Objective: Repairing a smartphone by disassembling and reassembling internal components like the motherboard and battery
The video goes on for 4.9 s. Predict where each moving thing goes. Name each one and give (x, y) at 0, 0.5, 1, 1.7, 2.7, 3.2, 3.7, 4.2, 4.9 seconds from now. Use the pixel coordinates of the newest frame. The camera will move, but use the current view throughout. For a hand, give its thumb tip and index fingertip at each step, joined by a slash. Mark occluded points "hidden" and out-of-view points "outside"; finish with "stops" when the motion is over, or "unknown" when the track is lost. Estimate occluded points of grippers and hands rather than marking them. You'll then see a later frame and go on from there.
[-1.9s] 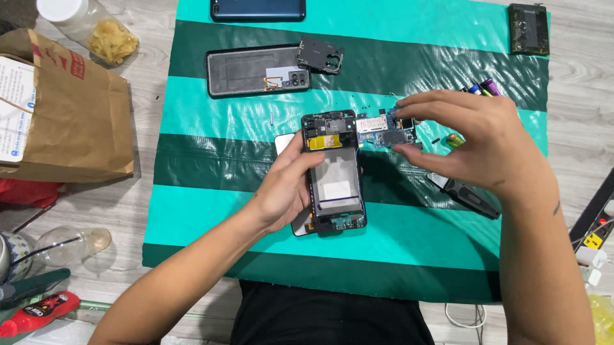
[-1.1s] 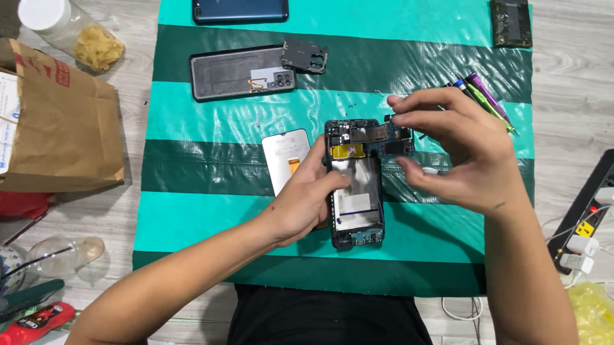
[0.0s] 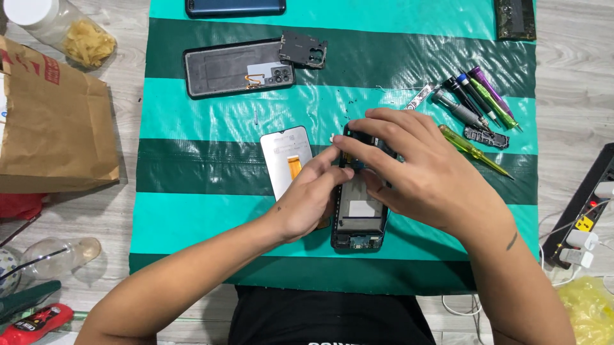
black phone midframe: (361, 195) (361, 189) (355, 199) (354, 195) (344, 186) (335, 175) (326, 162) (313, 145) (317, 148)
blue phone motherboard: (365, 151) (365, 147) (355, 156) (354, 155) (340, 141) (330, 128) (317, 115) (299, 97) (306, 102)
left hand: (347, 173)/(365, 149) (344, 166)/(365, 145) (344, 162)/(358, 154) (349, 169)/(358, 153) (340, 154)/(347, 141) (326, 141)/(331, 129) (316, 131)/(321, 118) (300, 116)/(302, 97) (306, 121)/(310, 97)
right hand: (366, 174)/(345, 141) (382, 169)/(379, 129) (379, 184)/(366, 157) (381, 159)/(373, 143) (377, 164)/(359, 148) (370, 167)/(349, 135) (361, 186)/(349, 119) (358, 195)/(343, 128) (359, 186)/(348, 134)

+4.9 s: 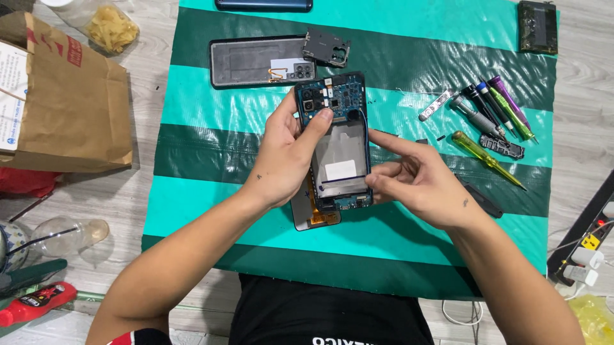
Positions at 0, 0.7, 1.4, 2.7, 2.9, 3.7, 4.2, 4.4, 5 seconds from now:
black phone midframe: (336, 145) (347, 166) (352, 173) (338, 175) (334, 173) (339, 169) (345, 173) (347, 173) (328, 136)
blue phone motherboard: (331, 98) (351, 121) (359, 134) (340, 123) (338, 122) (344, 122) (352, 129) (353, 128) (322, 86)
left hand: (330, 117)/(335, 93) (347, 133)/(352, 106) (352, 143)/(357, 121) (360, 163)/(347, 121) (357, 158)/(347, 122) (350, 144)/(341, 105) (341, 143)/(349, 107) (346, 141)/(354, 105) (319, 108)/(318, 67)
right hand: (374, 185)/(366, 133) (379, 155)/(369, 155) (381, 158)/(372, 174) (382, 177)/(379, 167) (371, 204)/(360, 189) (375, 181)/(366, 170) (381, 160)/(371, 139) (383, 160)/(369, 132) (402, 148)/(385, 132)

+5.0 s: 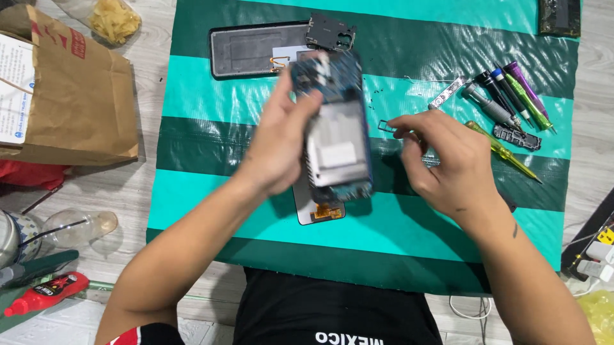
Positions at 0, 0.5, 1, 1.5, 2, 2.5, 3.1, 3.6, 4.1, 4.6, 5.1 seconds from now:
black phone midframe: (333, 129) (285, 93) (305, 132) (303, 135) (308, 143) (306, 144) (314, 158) (316, 168) stops
blue phone motherboard: (326, 77) (263, 41) (296, 80) (295, 84) (300, 93) (298, 97) (310, 114) (312, 130) stops
phone display panel with orange flex cable: (314, 199) (315, 189) (311, 206) (315, 212) stops
left hand: (323, 100)/(322, 56) (260, 65)/(266, 39) (290, 101)/(293, 65) (288, 109)/(288, 67) (293, 114)/(293, 73) (294, 118)/(294, 82) (304, 130)/(311, 108) (305, 146)/(309, 116) (310, 150)/(314, 125) stops
right hand: (411, 141)/(393, 124) (323, 183)/(343, 182) (336, 202)/(325, 170) (333, 204)/(324, 187) (332, 204)/(321, 191) (347, 199)/(328, 156) (350, 221)/(350, 212) (356, 208)/(351, 204) (350, 229)/(350, 203) stops

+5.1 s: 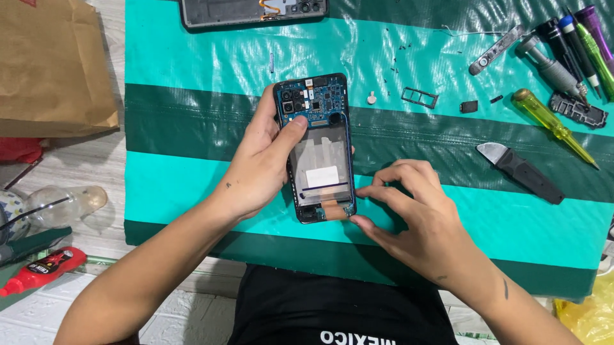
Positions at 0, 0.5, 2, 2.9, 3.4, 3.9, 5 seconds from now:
black phone midframe: (318, 149) (323, 160) (317, 155) stops
blue phone motherboard: (312, 101) (320, 114) (312, 110) (310, 111) (307, 113) (309, 111) (312, 112)
phone display panel with orange flex cable: (332, 208) (332, 208) (332, 208) (335, 225) (339, 227) (340, 238) (329, 174)
left hand: (305, 125)/(310, 88) (316, 135)/(321, 97) (306, 134)/(308, 95) (303, 140)/(302, 100) (301, 142)/(298, 98) (300, 137)/(286, 94) (301, 137)/(286, 94)
right hand: (358, 221)/(360, 193) (363, 237)/(364, 208) (359, 232)/(361, 208) (357, 231)/(355, 207) (359, 229)/(358, 207) (359, 229)/(355, 211) (355, 226)/(351, 207)

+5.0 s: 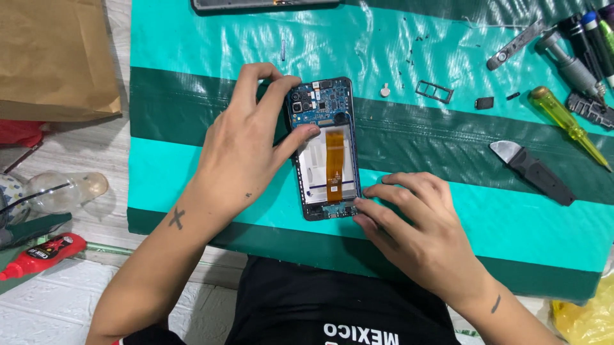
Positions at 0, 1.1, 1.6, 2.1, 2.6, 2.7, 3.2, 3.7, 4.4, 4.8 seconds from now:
black phone midframe: (324, 150) (339, 166) (335, 167) (333, 171) (334, 171) (334, 170) (335, 172) (335, 172) (334, 172) (340, 170)
blue phone motherboard: (319, 102) (323, 130) (318, 134) stops
phone display panel with orange flex cable: (335, 167) (346, 153) (340, 155) hidden hidden hidden hidden hidden hidden (334, 163)
left hand: (306, 127)/(292, 82) (323, 154)/(289, 130) (317, 160)/(289, 126) (314, 161)/(283, 127) (313, 163)/(284, 128) (314, 163)/(286, 128) (315, 164)/(286, 128) (317, 164)/(286, 128) (316, 164)/(288, 135) (318, 161)/(289, 121)
right hand: (361, 221)/(357, 202) (344, 175)/(344, 161) (342, 173)/(334, 146) (334, 168)/(331, 149) (332, 167)/(326, 147) (329, 168)/(326, 148) (334, 171)/(327, 150) (331, 171)/(330, 155) (333, 186)/(323, 153) (338, 178)/(335, 147)

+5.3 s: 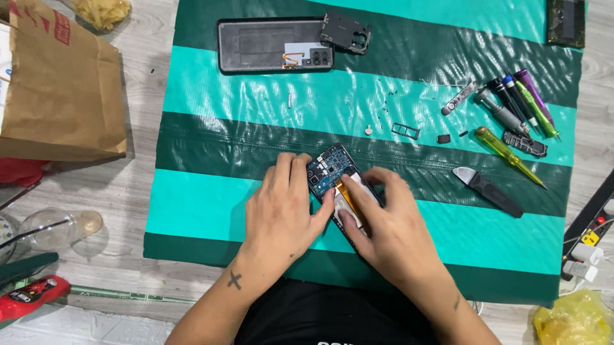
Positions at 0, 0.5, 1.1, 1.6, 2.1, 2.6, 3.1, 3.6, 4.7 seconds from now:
black phone midframe: (349, 196) (351, 204) (387, 171) (398, 157) (398, 160) (387, 157) (386, 152) (389, 154) (391, 155)
blue phone motherboard: (329, 169) (330, 175) (374, 132) (402, 91) stops
phone display panel with orange flex cable: (347, 198) (359, 208) (394, 182) (402, 169) (403, 175) (394, 172) stops
left hand: (326, 191)/(306, 157) (335, 200)/(307, 166) (382, 203)/(383, 147) (385, 176)/(400, 98) (382, 185)/(396, 101) (380, 184)/(390, 99) (379, 179)/(392, 99) (381, 182)/(394, 106) (379, 180)/(391, 104)
right hand: (343, 216)/(345, 176) (347, 241)/(381, 185) (378, 224)/(415, 157) (413, 249)/(433, 215) (399, 242)/(417, 228) (402, 233)/(410, 228) (404, 226)/(411, 220) (399, 235)/(408, 223) (400, 236)/(410, 226)

